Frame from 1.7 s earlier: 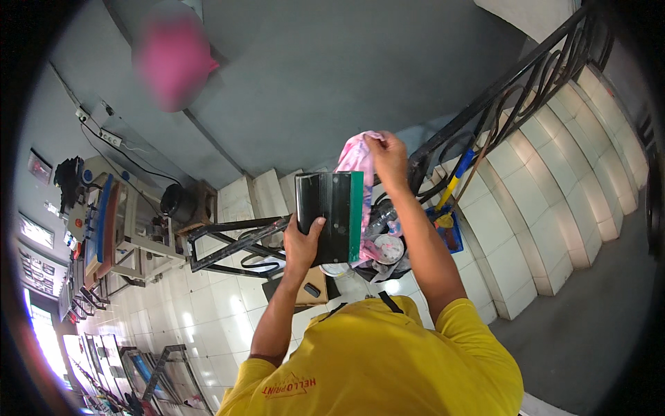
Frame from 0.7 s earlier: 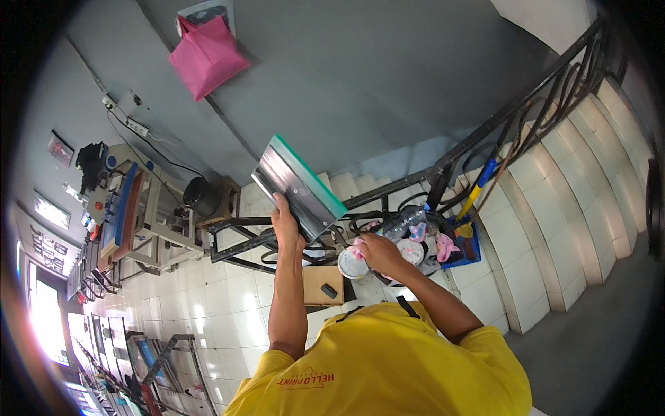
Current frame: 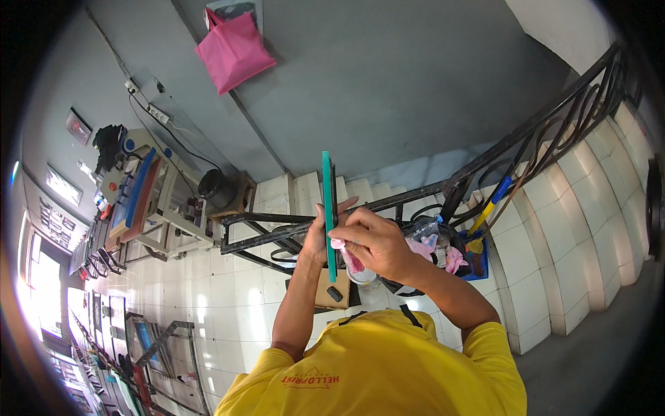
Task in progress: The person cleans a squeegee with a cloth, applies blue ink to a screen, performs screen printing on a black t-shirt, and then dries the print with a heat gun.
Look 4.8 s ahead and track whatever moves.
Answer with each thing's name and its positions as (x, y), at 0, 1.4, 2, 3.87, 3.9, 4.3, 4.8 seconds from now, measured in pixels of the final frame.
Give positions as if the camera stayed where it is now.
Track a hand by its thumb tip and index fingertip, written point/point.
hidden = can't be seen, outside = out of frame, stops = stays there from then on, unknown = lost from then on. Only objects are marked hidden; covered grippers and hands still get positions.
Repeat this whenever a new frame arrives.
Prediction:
black squeegee with green blade: (329, 213) (320, 229) (359, 228) (239, 342) (237, 345) (209, 308) (173, 282)
pink cleaning cloth: (349, 256) (357, 266) (387, 190) hidden hidden hidden hidden
left hand: (320, 201)/(355, 200) (324, 218)/(355, 210) (346, 225)/(328, 210) (241, 349)/(207, 314) (238, 350)/(205, 316) (176, 356)/(177, 357) unknown
right hand: (344, 245)/(335, 235) (374, 219)/(370, 215) (389, 189)/(389, 184) (243, 334)/(235, 325) (240, 337)/(233, 329) (214, 310)/(216, 304) (175, 283)/(179, 280)

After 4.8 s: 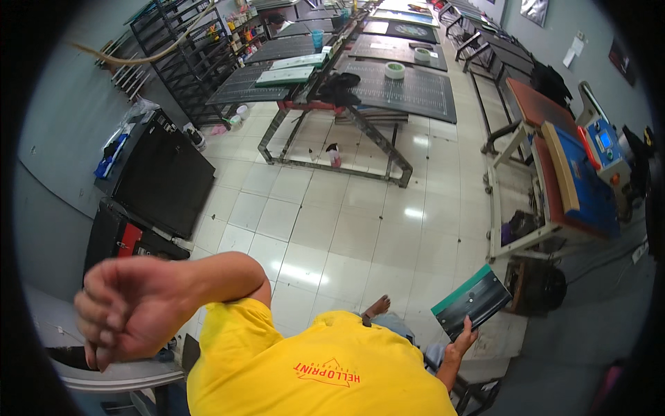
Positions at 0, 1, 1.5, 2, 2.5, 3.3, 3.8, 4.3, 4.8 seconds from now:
black squeegee with green blade: (472, 303) (512, 131) (500, 81) (483, 63) (478, 44) (479, 33) (470, 18) (446, 5) (424, 9)
left hand: (107, 348)/(97, 333) (436, 105)/(438, 113) (427, 98)/(428, 103) (415, 89)/(414, 90) (406, 26)/(400, 33) (440, 32)/(440, 32) outside (424, 22)/(417, 23) (422, 26)/(419, 27)
right hand: (469, 317)/(471, 312) (513, 138)/(513, 140) (501, 83)/(501, 88) (486, 66)/(484, 69) (480, 47)/(480, 49) (482, 35)/(481, 37) (474, 19)/(472, 21) (451, 7)/(447, 8) (429, 8)/(426, 11)

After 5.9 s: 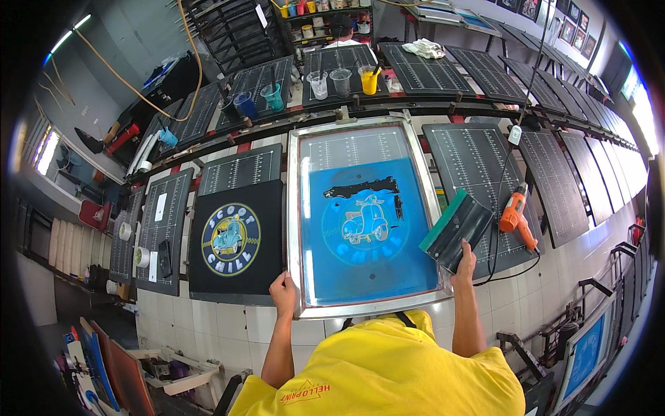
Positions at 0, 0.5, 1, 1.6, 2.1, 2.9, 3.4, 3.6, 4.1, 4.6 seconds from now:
black squeegee with green blade: (456, 230) (457, 230) (482, 205) (455, 180) (424, 163) (373, 172) (364, 182) (358, 180) (352, 185) (363, 179)
left hand: (287, 274)/(290, 275) (289, 272)/(290, 274) (288, 293)/(286, 289) (330, 322)/(335, 327) (366, 317)/(374, 329) (381, 315)/(380, 331) (382, 318)/(380, 331) (383, 318)/(380, 331) (381, 318)/(384, 316) (381, 317)/(382, 326)
right hand: (463, 241)/(458, 241) (464, 240)/(457, 240) (481, 226)/(481, 217) (463, 203)/(459, 195) (432, 184)/(437, 177) (393, 182)/(391, 169) (383, 189)/(382, 178) (378, 186)/(375, 175) (371, 186)/(364, 175) (381, 181)/(377, 169)

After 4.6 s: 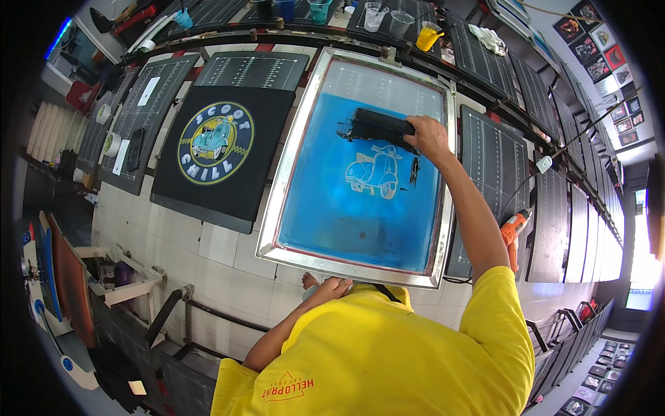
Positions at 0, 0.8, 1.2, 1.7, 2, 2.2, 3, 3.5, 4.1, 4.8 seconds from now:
black squeegee with green blade: (383, 127) (359, 225) (361, 245) (359, 254) (362, 255) (362, 255) (362, 258) (325, 267) (204, 235) (199, 214)
aluminium printing screen with blue scooter stencil: (366, 166) (366, 166) (366, 166) (366, 166) (368, 162) (366, 161) (368, 166) (349, 158) (236, 145) (232, 134)
left hand: (351, 279)/(348, 288) (351, 276)/(348, 289) (350, 276)/(344, 290) (350, 275)/(349, 283) (351, 278)/(348, 286) (348, 276)/(349, 284) (258, 208)/(260, 225) (225, 209)/(227, 226) (148, 193)/(151, 208) (149, 176)/(154, 187)
right hand: (406, 138)/(407, 124) (385, 244)/(387, 231) (387, 262)/(383, 249) (384, 277)/(393, 256) (448, 244)/(445, 246) (447, 241)/(439, 250) (447, 242)/(440, 255) (431, 263)/(423, 269) (302, 232)/(301, 236) (290, 208)/(289, 218)

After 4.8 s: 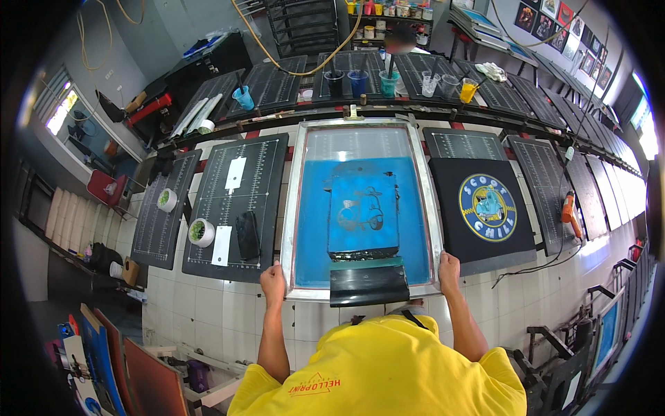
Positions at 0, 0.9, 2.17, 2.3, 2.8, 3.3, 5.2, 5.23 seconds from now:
black squeegee with green blade: (369, 282) (369, 280) (369, 281) (369, 281) (369, 281) (364, 270) (365, 253) (364, 252)
left hand: (276, 262)/(279, 273) (281, 262)/(279, 272) (276, 263)/(272, 274) (275, 264)/(271, 274) (273, 278)/(276, 285) (360, 304)/(369, 311) (339, 264)/(344, 252) (339, 264)/(344, 252)
right hand: (444, 251)/(440, 261) (444, 250)/(441, 257) (438, 247)/(437, 246) (437, 247)/(436, 245) (420, 266)/(421, 250) (398, 277)/(394, 266) (393, 256)/(390, 252) (393, 256)/(390, 252)

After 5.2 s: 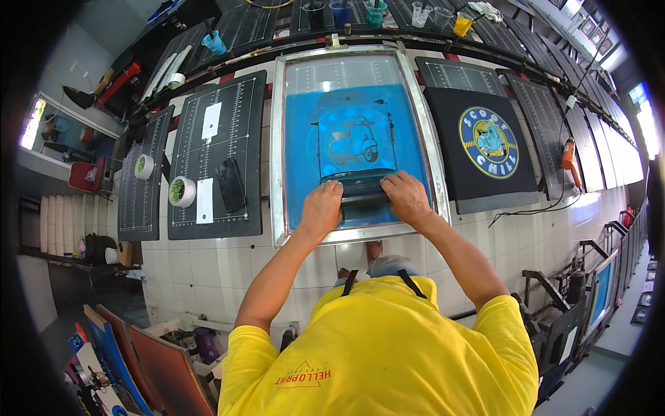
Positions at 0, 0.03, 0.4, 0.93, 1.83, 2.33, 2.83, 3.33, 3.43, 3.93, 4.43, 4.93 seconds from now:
black squeegee with green blade: (361, 190) (360, 190) (360, 188) (353, 117) (362, 206) (350, 119) (354, 156) (359, 205) (360, 201) (364, 104) (366, 92) (364, 98)
left hand: (333, 206)/(338, 191) (333, 205)/(338, 191) (332, 200)/(338, 183) (324, 121)/(328, 118) (335, 214)/(338, 201) (321, 125)/(325, 121) (320, 163)/(328, 151) (334, 215)/(337, 201) (339, 214)/(340, 197) (364, 251)/(374, 260) (365, 243)/(373, 264) (365, 244)/(369, 267)
right hand: (392, 193)/(389, 189) (393, 193)/(389, 188) (392, 192)/(386, 181) (382, 119)/(379, 115) (393, 209)/(387, 197) (380, 120)/(377, 119) (387, 154)/(387, 153) (390, 213)/(386, 203) (388, 208)/(385, 198) (393, 119)/(395, 107) (392, 106)/(395, 93) (389, 107)/(392, 98)

